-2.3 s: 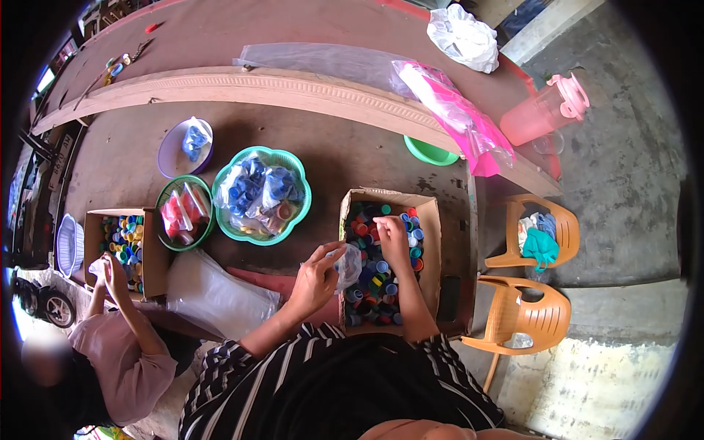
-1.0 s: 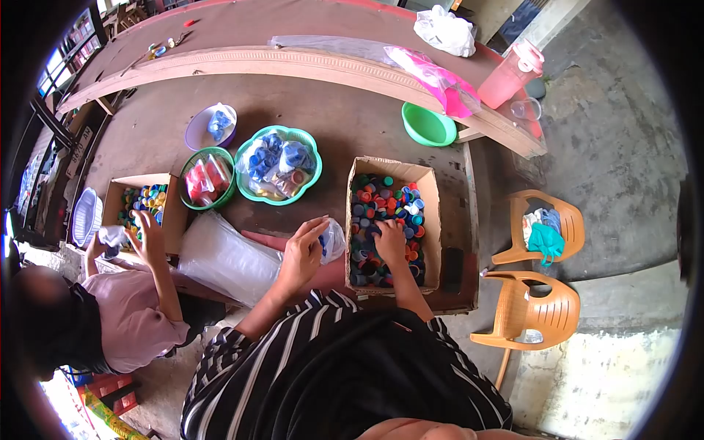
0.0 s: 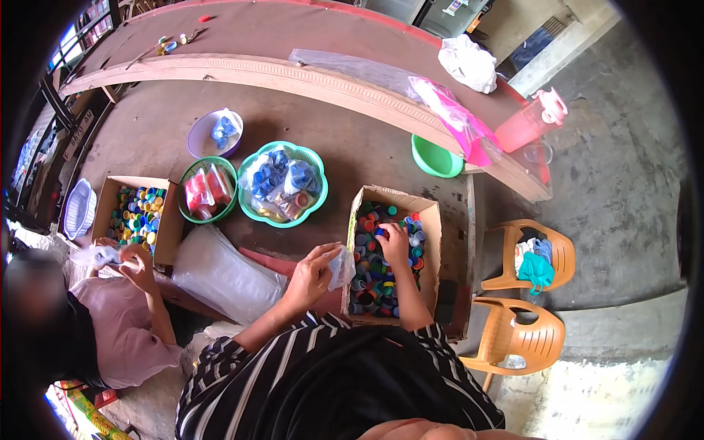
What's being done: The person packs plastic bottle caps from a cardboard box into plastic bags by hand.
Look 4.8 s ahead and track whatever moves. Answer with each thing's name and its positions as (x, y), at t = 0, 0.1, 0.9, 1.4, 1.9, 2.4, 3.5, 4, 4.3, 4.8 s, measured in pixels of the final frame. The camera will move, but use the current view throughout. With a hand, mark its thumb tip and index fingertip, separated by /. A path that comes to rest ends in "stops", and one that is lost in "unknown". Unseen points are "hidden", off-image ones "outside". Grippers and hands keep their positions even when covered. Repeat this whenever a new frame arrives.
clear plastic bag: (341, 267) (344, 262) (336, 246) (351, 261) (353, 280) stops
left hand: (324, 266)/(340, 247) (328, 262)/(343, 243) (322, 248)/(336, 229) (335, 261)/(351, 242) (337, 281)/(353, 263) (330, 282)/(346, 264) (330, 278)/(347, 260) (337, 282)/(355, 264) (331, 280)/(348, 262) (334, 278)/(349, 261)
right hand: (379, 236)/(382, 226) (382, 236)/(387, 224) (379, 211)/(386, 209) (390, 243)/(397, 234) (392, 275)/(404, 264) (383, 301)/(391, 297) (385, 312)/(387, 312) (381, 290)/(386, 288) (408, 279)/(408, 271) (407, 289)/(410, 282)

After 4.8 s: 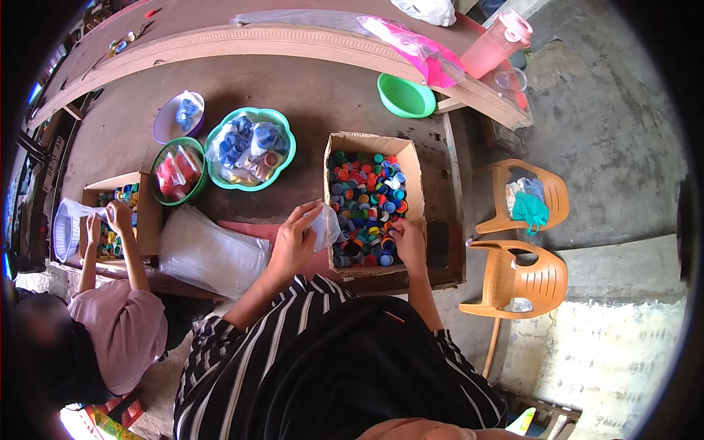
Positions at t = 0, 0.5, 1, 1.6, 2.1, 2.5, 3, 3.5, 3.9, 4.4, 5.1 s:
clear plastic bag: (326, 227) (325, 226) (326, 226) (326, 228) (315, 223) (314, 229) (338, 261) (389, 270) (377, 293) (370, 281) (386, 282)
blue bottle cap: hidden hidden (394, 228) (347, 198) hidden hidden hidden hidden hidden hidden hidden
blue bottle cap: hidden hidden hidden hidden (362, 197) (312, 229) hidden hidden hidden hidden hidden
left hand: (307, 227)/(321, 206) (306, 228)/(320, 205) (308, 228)/(321, 206) (309, 230)/(322, 208) (298, 225)/(309, 202) (299, 230)/(306, 205) (325, 283)/(295, 202) (377, 266)/(384, 243) (360, 316)/(365, 302) (359, 297)/(358, 297) (383, 298)/(373, 302)
right hand: (392, 233)/(395, 225) (384, 215)/(386, 207) (391, 235)/(398, 224) (348, 217)/(350, 202) (362, 197)/(363, 193) (320, 249)/(315, 231) (366, 254)/(354, 249) (421, 279)/(414, 287) (403, 316)/(397, 311) (388, 295)/(384, 287) (393, 255)/(397, 253)

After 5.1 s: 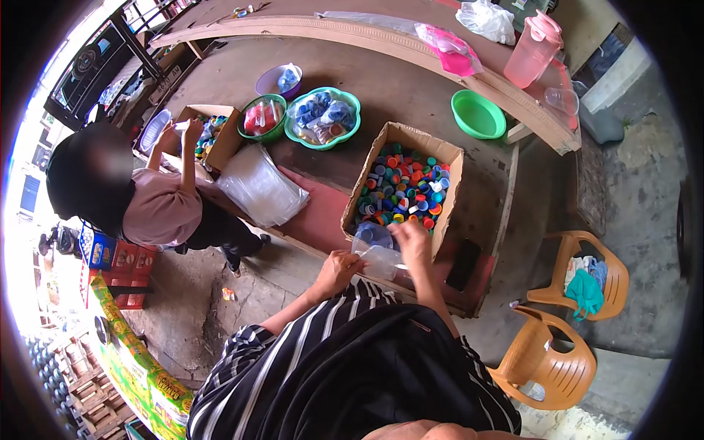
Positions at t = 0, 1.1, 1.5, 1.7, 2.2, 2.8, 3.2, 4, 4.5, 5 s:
clear plastic bag: (376, 251) (370, 248) (372, 244) (374, 244) (380, 239) (386, 231) (392, 238) (323, 111) (313, 114) (312, 116)
left hand: (366, 264)/(359, 267) (350, 249)/(346, 242) (354, 260)/(354, 253) (358, 248)/(356, 247) (371, 253)/(377, 238) (376, 233)/(379, 227) (376, 247)/(392, 225) (317, 117)/(312, 116) (322, 124)/(319, 109) (325, 125)/(319, 106)
right hand: (391, 227)/(398, 230) (385, 275)/(378, 263) (385, 260)/(386, 255) (391, 246)/(400, 242) (388, 245)/(396, 242) (385, 232)/(392, 239) (401, 230)/(403, 229) (413, 224)/(415, 226) stops

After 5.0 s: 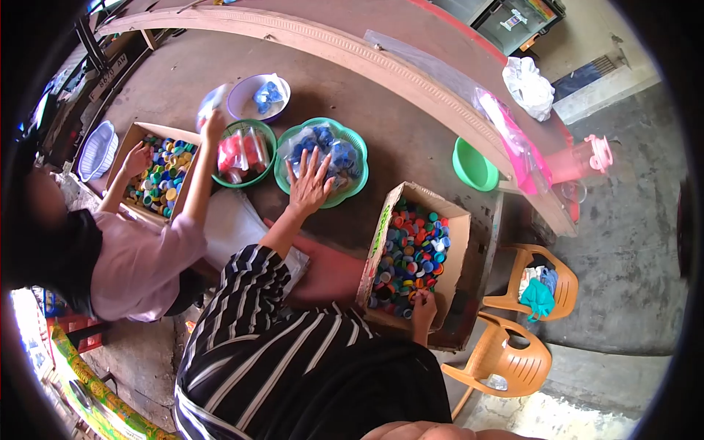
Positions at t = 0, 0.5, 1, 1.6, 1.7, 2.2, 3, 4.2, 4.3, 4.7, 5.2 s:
clear plastic bag: hidden (248, 246) (250, 252) (412, 298) (411, 300) (405, 301) (381, 295) (374, 264) (375, 263) (375, 251) (377, 247)
left hand: (332, 179)/(327, 154) (270, 260)/(254, 240) (256, 251)/(251, 236) (414, 300)/(428, 298) (402, 298)/(417, 295) (360, 294)/(366, 287) (379, 291)/(367, 296) (371, 270)/(370, 262) (367, 263)/(368, 260) (363, 251)/(380, 244) (364, 250)/(373, 232)
right hand: (419, 292)/(419, 291) (415, 294)/(417, 292) (412, 294)/(414, 292) (459, 302)/(425, 290) (461, 304)/(435, 295) (455, 290)/(452, 286) (412, 309)/(414, 302) (373, 279)/(383, 277) (382, 275)/(389, 274) (396, 251)/(396, 244) (415, 217)/(414, 212)

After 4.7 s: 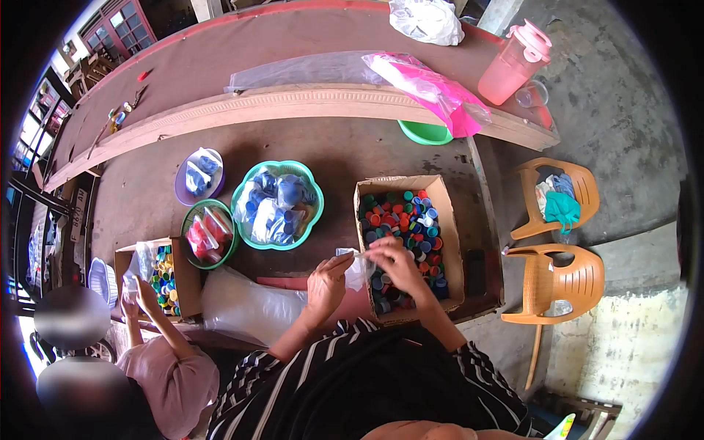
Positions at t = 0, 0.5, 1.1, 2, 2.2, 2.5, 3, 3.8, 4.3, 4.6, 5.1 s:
clear plastic bag: (352, 268) (352, 263) (358, 263) (352, 300) (347, 306) (351, 303) (347, 313) (356, 306) (361, 292) (357, 290) (352, 274)
blue bottle cap: hidden hidden (419, 203) (348, 307) (342, 313) hidden hidden hidden hidden hidden hidden
left hand: (340, 273)/(353, 259) (342, 272)/(342, 251) (351, 273)/(350, 247) (341, 307)/(346, 280) (334, 316)/(340, 289) (337, 313)/(347, 288) (334, 325)/(339, 300) (350, 319)/(353, 293) (359, 305)/(358, 280) (382, 306)/(357, 285) (369, 291)/(365, 268)
right hand: (372, 258)/(369, 252) (389, 206)/(386, 202) (410, 219)/(418, 214) (359, 320)/(358, 302) (400, 294)/(403, 285) (424, 279)/(425, 274) (474, 267)/(485, 260) (466, 275)/(489, 269) (413, 234)/(410, 222) (410, 220)/(410, 214) (384, 289)/(388, 278)

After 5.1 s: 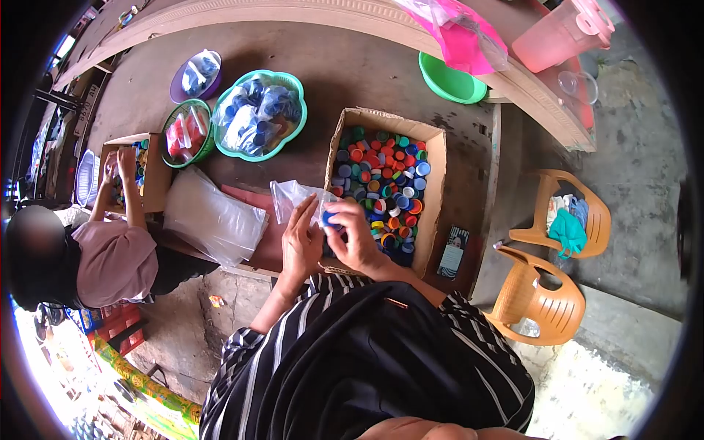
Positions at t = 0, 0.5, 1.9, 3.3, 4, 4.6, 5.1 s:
clear plastic bag: (299, 202) (300, 203) (328, 236) (323, 211) (313, 233) (313, 250) (379, 200)
blue bottle cap: (330, 218) (299, 204) hidden hidden hidden hidden hidden
blue bottle cap: hidden hidden hidden hidden (395, 156) (321, 245) (432, 194)
left hand: (313, 227)/(316, 199) (287, 224)/(291, 190) (309, 249)/(323, 219) (319, 231)/(332, 200) (297, 248)/(309, 216) (290, 267)/(308, 224) (309, 239)/(311, 212)
right hand: (326, 230)/(331, 218) (392, 192)/(395, 178) (391, 207)/(398, 207) (339, 235)/(338, 219) (389, 160)/(399, 147) (351, 204)/(357, 185) (451, 183)/(444, 180)

